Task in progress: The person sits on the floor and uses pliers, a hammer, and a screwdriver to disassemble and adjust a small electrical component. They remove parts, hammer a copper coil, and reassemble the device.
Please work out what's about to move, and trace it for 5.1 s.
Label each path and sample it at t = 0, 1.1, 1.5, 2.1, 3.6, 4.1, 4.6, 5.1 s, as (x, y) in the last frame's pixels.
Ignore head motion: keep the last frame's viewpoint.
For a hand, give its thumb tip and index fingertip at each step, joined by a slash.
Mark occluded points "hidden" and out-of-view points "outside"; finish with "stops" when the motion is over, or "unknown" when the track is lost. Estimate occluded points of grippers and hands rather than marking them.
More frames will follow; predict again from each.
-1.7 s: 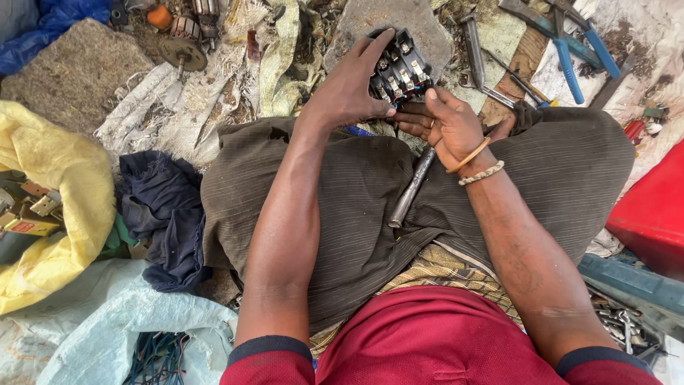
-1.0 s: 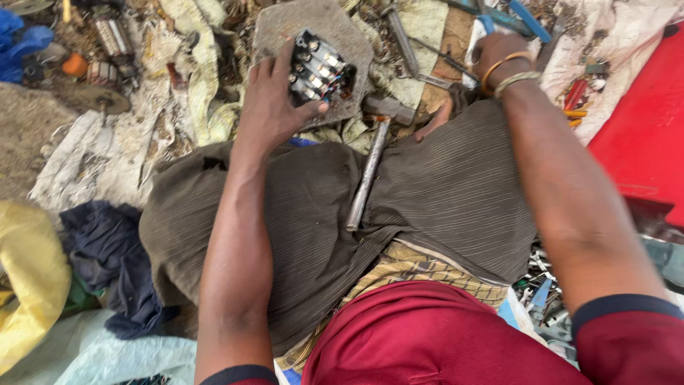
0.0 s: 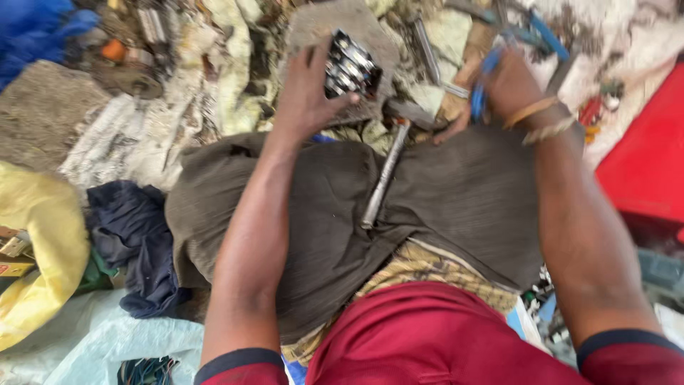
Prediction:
black electrical contactor: (349, 66) (354, 55) (353, 54) (354, 54) (356, 57) (357, 58) (370, 69) (402, 86)
blue-handled screwdriver: (486, 71) (407, 86) (409, 80) (404, 80) (408, 62) (403, 60) (443, 120) (471, 97)
left hand: (360, 101)/(327, 31) (378, 69)/(350, 27) (378, 69)/(350, 26) (380, 69)/(352, 26) (380, 73)/(349, 27) (374, 85)/(345, 21) (378, 107)/(351, 20) (413, 141)/(384, 41)
right hand: (492, 46)/(493, 35) (416, 99)/(419, 78) (422, 96)/(423, 73) (415, 95)/(416, 72) (410, 76)/(427, 65) (407, 71)/(417, 61) (473, 119)/(446, 124) (431, 113)/(446, 111)

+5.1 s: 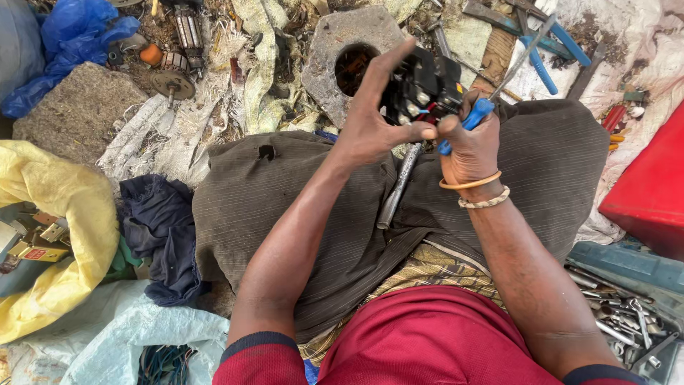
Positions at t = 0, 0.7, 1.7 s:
black electrical contactor: (422, 88) (394, 84) (402, 100)
blue-handled screwdriver: (491, 99) (445, 94) (487, 36)
left hand: (432, 141)/(406, 44) (413, 95)/(380, 43) (390, 133)/(396, 65)
right hand: (450, 114)/(465, 113) (426, 80)/(424, 98) (511, 97)/(501, 84)

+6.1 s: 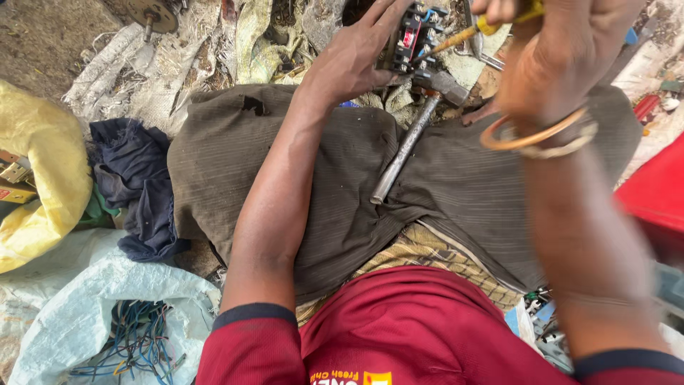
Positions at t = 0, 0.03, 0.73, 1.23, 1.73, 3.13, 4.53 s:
yellow-handled screwdriver: (481, 27) (482, 25) (485, 37) (472, 44) (510, 28) (492, 30) (492, 36)
left hand: (396, 80)/outside (395, 80)/outside (388, 75)/outside (390, 71)/outside (402, 81)/outside (394, 72)/(412, 5) (397, 72)/(414, 6)
right hand: outside outside (522, 23)/(528, 16) (518, 49)/(504, 36) (488, 32)/(511, 2) (439, 47)/(461, 28) (453, 47)/(473, 34)

